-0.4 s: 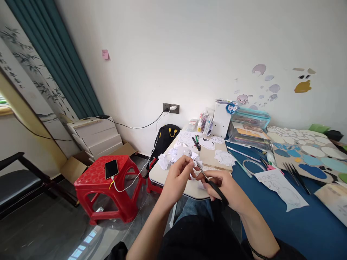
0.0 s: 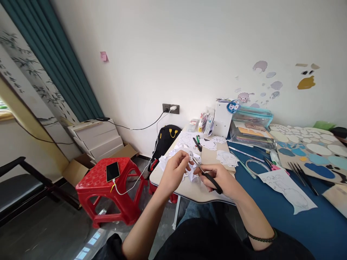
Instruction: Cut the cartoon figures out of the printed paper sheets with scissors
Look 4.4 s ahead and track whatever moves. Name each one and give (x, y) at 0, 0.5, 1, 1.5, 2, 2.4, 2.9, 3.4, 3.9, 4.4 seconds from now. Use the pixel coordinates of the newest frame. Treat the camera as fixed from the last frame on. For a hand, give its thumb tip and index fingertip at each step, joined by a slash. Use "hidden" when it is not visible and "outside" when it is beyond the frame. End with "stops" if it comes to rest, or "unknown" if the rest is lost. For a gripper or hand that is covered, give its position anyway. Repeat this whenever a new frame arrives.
black-handled scissors: (205, 174) (204, 168) (271, 202) (286, 209) (318, 220) (304, 214) (296, 231) (277, 245) (278, 248) (277, 243)
paper sheet with cartoon outlines: (287, 188) (287, 188) (287, 188) (287, 188) (287, 188) (303, 172) (261, 166) (264, 178) (275, 182) (271, 179)
left hand: (190, 156)/(191, 162) (184, 152)/(182, 157) (229, 152)/(227, 151) (232, 150)/(227, 147) (279, 169)/(273, 165) (275, 163)/(272, 164) (257, 190)/(258, 180) (261, 203)/(260, 188) (267, 210)/(270, 195) (263, 207)/(265, 192)
right hand: (201, 180)/(194, 179) (196, 169)/(194, 171) (264, 196)/(254, 198) (276, 200)/(267, 203) (306, 203)/(293, 209) (294, 202)/(282, 189) (278, 220)/(276, 216) (262, 244)/(257, 238) (262, 249)/(258, 242) (265, 244)/(254, 236)

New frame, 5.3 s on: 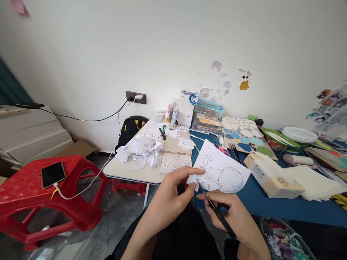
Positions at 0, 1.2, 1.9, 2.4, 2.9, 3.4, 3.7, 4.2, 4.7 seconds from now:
black-handled scissors: (213, 206) (205, 197) (211, 199) (214, 197) (215, 197) (216, 197) (216, 198) (217, 195) (224, 186)
paper sheet with cartoon outlines: (220, 170) (218, 166) (229, 184) (231, 183) (219, 180) (219, 181) (219, 181) (221, 180) (213, 170)
left hand: (196, 183)/(205, 174) (197, 170)/(195, 176) (204, 177)/(200, 186) (206, 176)/(208, 180) (206, 167)/(208, 173) (207, 168)/(210, 175) (205, 169)/(209, 176) (210, 169)/(213, 174) (217, 163)/(218, 166)
right hand: (206, 208)/(197, 206) (198, 196)/(194, 197) (201, 205)/(198, 200) (205, 200)/(201, 197) (208, 198)/(201, 196) (207, 199)/(202, 197) (207, 202)/(202, 199) (207, 198)/(204, 193) (216, 188)/(211, 184)

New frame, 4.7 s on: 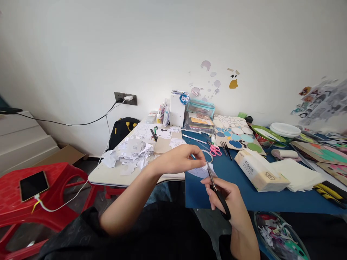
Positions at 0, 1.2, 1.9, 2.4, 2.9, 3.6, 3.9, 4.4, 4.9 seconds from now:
black-handled scissors: (214, 186) (213, 183) (215, 181) (215, 181) (218, 180) (218, 180) (217, 181) (221, 169) (220, 170)
paper sheet with cartoon outlines: (201, 171) (208, 162) (202, 154) (202, 161) (205, 161) (204, 166) (204, 169) (200, 165) (200, 165)
left hand: (205, 163)/(206, 167) (209, 161)/(209, 168) (209, 157)/(210, 166) (207, 157)/(209, 164) (211, 157)/(212, 164) (210, 156)/(210, 162) (209, 154)/(210, 162) (209, 150)/(209, 155) (177, 140)/(175, 142)
right hand: (206, 188)/(201, 185) (204, 181)/(203, 181) (207, 181)/(203, 177) (207, 181)/(203, 178) (210, 180)/(207, 177) (211, 181)/(207, 177) (210, 182)/(206, 177) (213, 167)/(212, 167) (212, 167)/(212, 166)

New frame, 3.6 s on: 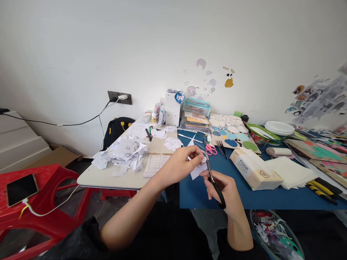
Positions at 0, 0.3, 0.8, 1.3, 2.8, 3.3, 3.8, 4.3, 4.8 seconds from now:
black-handled scissors: (212, 181) (211, 181) (216, 169) (215, 170) (209, 169) (218, 196) (215, 193) (200, 199) (198, 205)
paper sheet with cartoon outlines: (197, 166) (197, 169) (194, 165) (194, 165) (192, 159) (185, 175) (178, 197) (174, 200) (167, 208)
left hand: (203, 155)/(204, 162) (203, 154)/(204, 162) (204, 150)/(203, 155) (171, 139)/(170, 142) (188, 174)/(192, 174) (184, 168)/(179, 160) (180, 180)/(180, 170) (176, 183)/(179, 170) (173, 188)/(177, 173)
right hand: (205, 181)/(200, 177) (204, 182)/(199, 177) (208, 166)/(207, 166) (207, 167)/(207, 166) (203, 165)/(201, 165) (209, 194)/(204, 186) (205, 191)/(202, 185) (196, 216)/(189, 205) (189, 219)/(189, 212)

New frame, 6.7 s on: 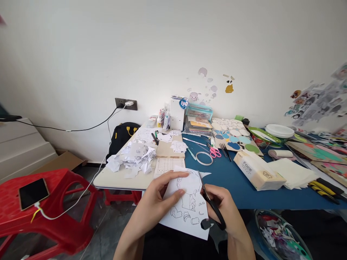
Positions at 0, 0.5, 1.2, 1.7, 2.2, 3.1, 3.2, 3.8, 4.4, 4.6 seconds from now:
black-handled scissors: (208, 199) (208, 196) (210, 193) (217, 175) (221, 165) (238, 170) (237, 170) (216, 168) (204, 178) (202, 178)
paper sheet with cartoon outlines: (187, 201) (183, 204) (181, 198) (193, 173) (199, 163) (225, 151) (226, 153) (203, 149) (179, 152) (180, 153)
left hand: (185, 188)/(189, 176) (182, 188)/(189, 176) (184, 184)/(193, 175) (197, 165)/(204, 160) (201, 157)/(204, 152) (209, 173)/(210, 176) (204, 169)/(206, 171) (137, 154)/(145, 150) (167, 157)/(165, 149) (163, 157)/(164, 150)
right hand: (198, 201)/(204, 206) (199, 201)/(199, 201) (202, 197)/(199, 197) (210, 178)/(208, 178) (216, 166)/(210, 163) (236, 161)/(230, 154) (235, 161)/(230, 155) (208, 165)/(206, 154) (194, 176)/(193, 158) (195, 174)/(192, 158)

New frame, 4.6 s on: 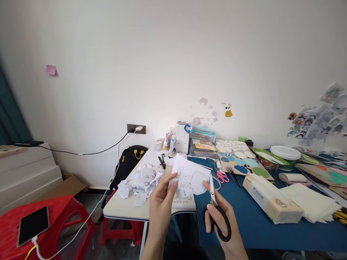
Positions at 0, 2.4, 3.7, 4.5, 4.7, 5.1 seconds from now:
black-handled scissors: (214, 205) (219, 218) (209, 222) (208, 224) (209, 224) (211, 226)
paper sheet with cartoon outlines: (190, 178) (198, 177) (184, 188) (181, 188) stops
right hand: (207, 200)/(202, 183) (210, 212)/(206, 190) (199, 217)/(202, 226) (199, 223)/(199, 228) (199, 224)/(202, 232) (202, 227)/(197, 226)

